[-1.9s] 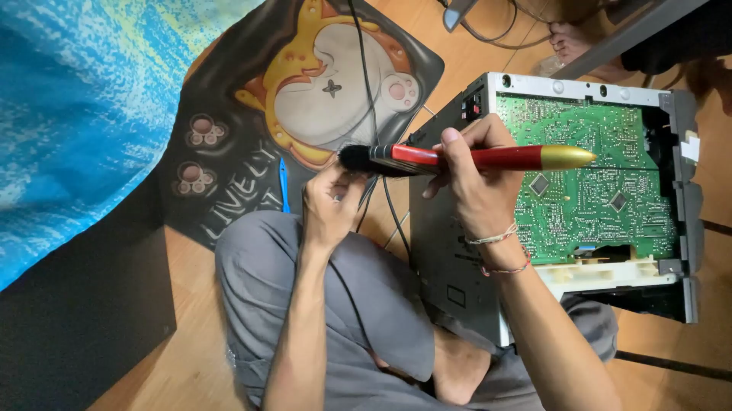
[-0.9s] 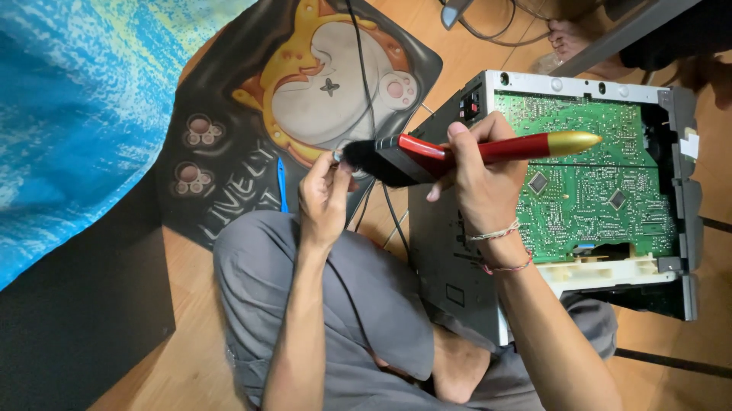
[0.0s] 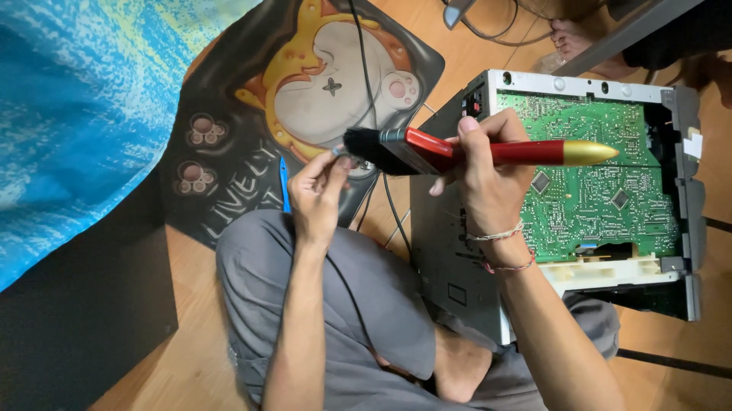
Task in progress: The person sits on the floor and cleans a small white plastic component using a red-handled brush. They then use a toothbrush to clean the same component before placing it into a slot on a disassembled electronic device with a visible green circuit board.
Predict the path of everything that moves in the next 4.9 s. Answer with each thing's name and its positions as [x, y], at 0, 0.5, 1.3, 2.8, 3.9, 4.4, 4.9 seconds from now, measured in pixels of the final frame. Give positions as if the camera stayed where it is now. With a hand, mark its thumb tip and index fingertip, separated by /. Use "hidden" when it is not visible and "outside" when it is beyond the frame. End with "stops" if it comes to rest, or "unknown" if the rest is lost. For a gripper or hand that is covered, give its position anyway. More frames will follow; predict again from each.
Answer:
red-handled paintbrush: [464, 153] [464, 151] [450, 155] [450, 156] [451, 160] [461, 156] [453, 164]
small white-grey component: [343, 153] [349, 159] [335, 157] [341, 156] hidden [342, 144] [329, 148]
left hand: [347, 157]/[350, 150] [350, 161]/[349, 158] [338, 159]/[340, 158] [353, 169]/[355, 161] [351, 161]/[351, 153] [331, 152]/[332, 144] [325, 151]/[321, 138]
right hand: [470, 117]/[469, 141] [482, 117]/[449, 131] [454, 120]/[430, 135] [451, 123]/[428, 138] [444, 129]/[423, 146] [462, 123]/[439, 139] [441, 129]/[430, 155]

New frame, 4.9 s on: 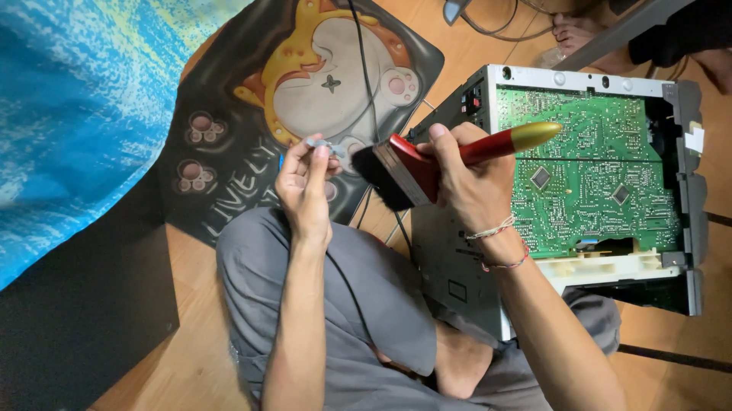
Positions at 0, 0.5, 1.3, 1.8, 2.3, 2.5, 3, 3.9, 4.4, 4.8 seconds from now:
red-handled paintbrush: [450, 159] [444, 161] [447, 153] [446, 162] [457, 157] [452, 156] [451, 162] [456, 154] [473, 147] [453, 153]
small white-grey component: [327, 146] [335, 142] [339, 144] [341, 145] [353, 153] [354, 148] [345, 148] [364, 161] [376, 168] [365, 157]
left hand: [322, 149]/[319, 137] [346, 157]/[346, 137] [360, 169]/[369, 154] [341, 155]/[349, 130] [350, 160]/[345, 147] [355, 160]/[347, 147] [340, 157]/[333, 147] [365, 171]/[349, 143] [382, 181]/[367, 155] [360, 167]/[347, 150]
right hand: [437, 124]/[426, 151] [432, 131]/[420, 153] [440, 124]/[420, 134] [441, 134]/[424, 152] [456, 125]/[439, 140] [446, 124]/[429, 141] [441, 130]/[430, 153] [455, 124]/[436, 143] [479, 111]/[452, 119] [462, 115]/[435, 131]

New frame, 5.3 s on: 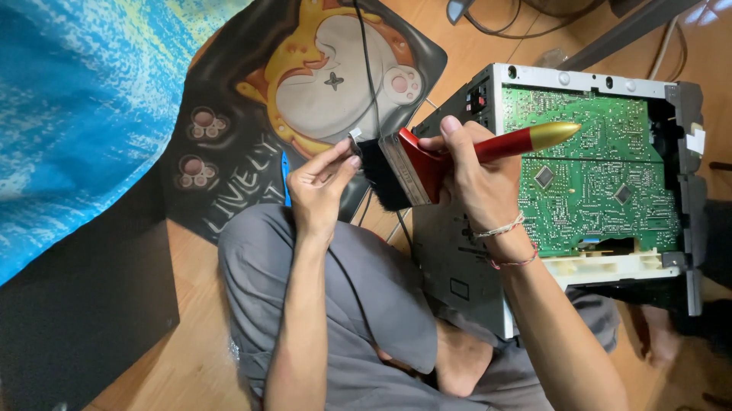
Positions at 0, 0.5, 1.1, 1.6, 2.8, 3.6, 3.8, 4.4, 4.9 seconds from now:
small white-grey component: [356, 140] [366, 150] [361, 158] [355, 156] [356, 157] [353, 157] [353, 156] [349, 147] [330, 145]
left hand: [358, 161]/[345, 143] [373, 166]/[360, 146] [369, 169]/[359, 149] [365, 164]/[357, 146] [355, 161]/[350, 141] [354, 160]/[347, 141] [353, 158]/[349, 142] [351, 160]/[346, 140] [331, 155]/[324, 136]
right hand: [450, 122]/[431, 142] [458, 119]/[436, 138] [471, 113]/[448, 132] [467, 115]/[443, 132] [463, 115]/[444, 138] [460, 116]/[441, 138] [446, 122]/[433, 142] [477, 110]/[450, 133] [473, 120]/[449, 147]

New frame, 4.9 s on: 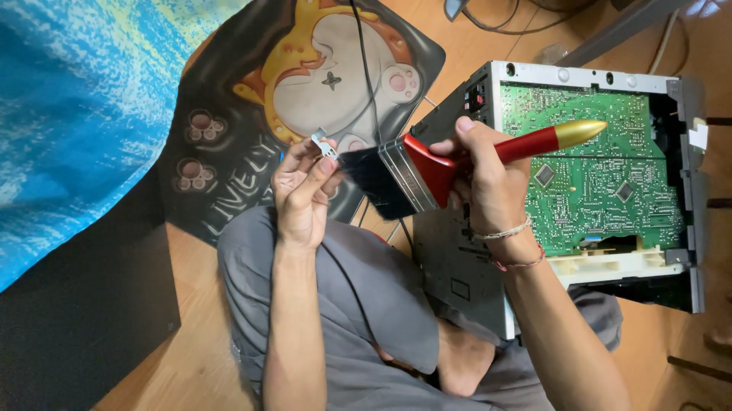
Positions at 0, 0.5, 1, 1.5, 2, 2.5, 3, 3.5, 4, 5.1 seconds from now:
red-handled paintbrush: [462, 162] [470, 158] [471, 165] [472, 165] [469, 160] [471, 158] [481, 149] [479, 149] [461, 156] [453, 162]
small white-grey component: [325, 147] [337, 156] [323, 156] [325, 156] [343, 163] [351, 166] [354, 157] [350, 155] hidden [323, 140]
left hand: [326, 158]/[319, 139] [341, 170]/[333, 145] [324, 160]/[319, 141] [323, 159]/[318, 144] [346, 168]/[339, 153] [363, 175]/[354, 155] [356, 168]/[348, 156] [349, 161]/[347, 151] [356, 165]/[356, 152] [318, 152]/[314, 134]
right hand: [467, 121]/[444, 148] [492, 117]/[460, 141] [469, 122]/[449, 146] [469, 123]/[448, 148] [469, 123]/[446, 146] [473, 119]/[447, 142] [505, 106]/[467, 124] [505, 107]/[465, 126] [464, 117]/[437, 135] [452, 122]/[434, 152]

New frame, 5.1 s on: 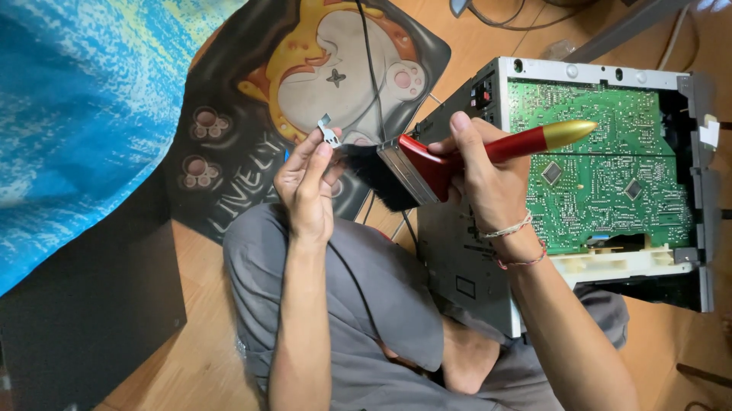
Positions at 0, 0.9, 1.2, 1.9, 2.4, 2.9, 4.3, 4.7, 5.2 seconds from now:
red-handled paintbrush: [462, 159] [473, 158] [475, 157] [480, 152] [474, 149] [467, 151] [472, 157] stops
small white-grey component: [328, 135] [348, 145] [350, 146] [360, 151] hidden hidden [337, 143] stops
left hand: [324, 147]/[319, 129] [339, 155]/[339, 139] [341, 158]/[342, 141] [364, 164]/[357, 148] [368, 166]/[359, 151] [361, 162]/[353, 148] [325, 149]/[321, 135] [333, 158]/[329, 135] [331, 157]/[329, 127]
right hand: [461, 118]/[442, 148] [475, 113]/[450, 144] [477, 114]/[453, 143] [495, 109]/[459, 137] [495, 108]/[456, 133] [479, 108]/[448, 134] [472, 118]/[449, 146] [469, 118]/[446, 147] [473, 116]/[448, 141]

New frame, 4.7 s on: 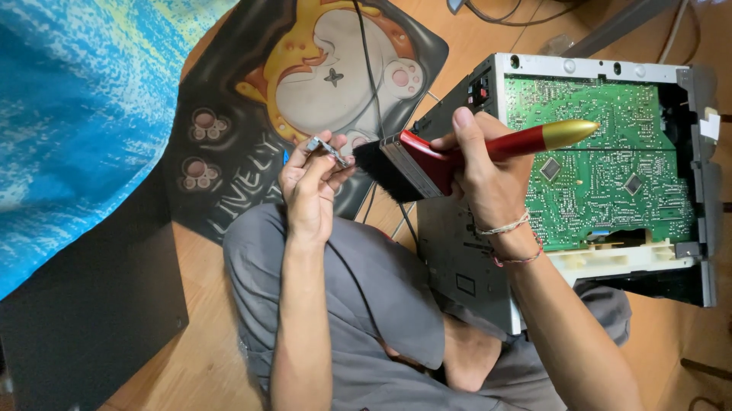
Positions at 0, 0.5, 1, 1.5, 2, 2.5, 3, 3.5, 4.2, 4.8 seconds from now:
red-handled paintbrush: [467, 154] [469, 152] [479, 142] [469, 140] [459, 145] [457, 146] [473, 139] [453, 149] [447, 155] [445, 162]
small white-grey component: [326, 150] [330, 147] [352, 153] [355, 158] [355, 155] [355, 151] [355, 147] hidden hidden [336, 134]
left hand: [330, 159]/[325, 135] [328, 158]/[325, 127] [359, 163]/[344, 123] [362, 162]/[355, 144] [353, 158]/[352, 135] [367, 158]/[355, 139] [356, 151]/[355, 139] [350, 157]/[347, 135] [356, 159]/[350, 135] [339, 149]/[332, 125]
right hand: [465, 115]/[442, 145] [469, 113]/[444, 139] [501, 100]/[462, 122] [505, 99]/[455, 125] [478, 107]/[441, 130] [469, 110]/[436, 131] [498, 99]/[456, 121] [458, 115]/[432, 135] [425, 133]/[422, 161] [417, 136]/[435, 166]

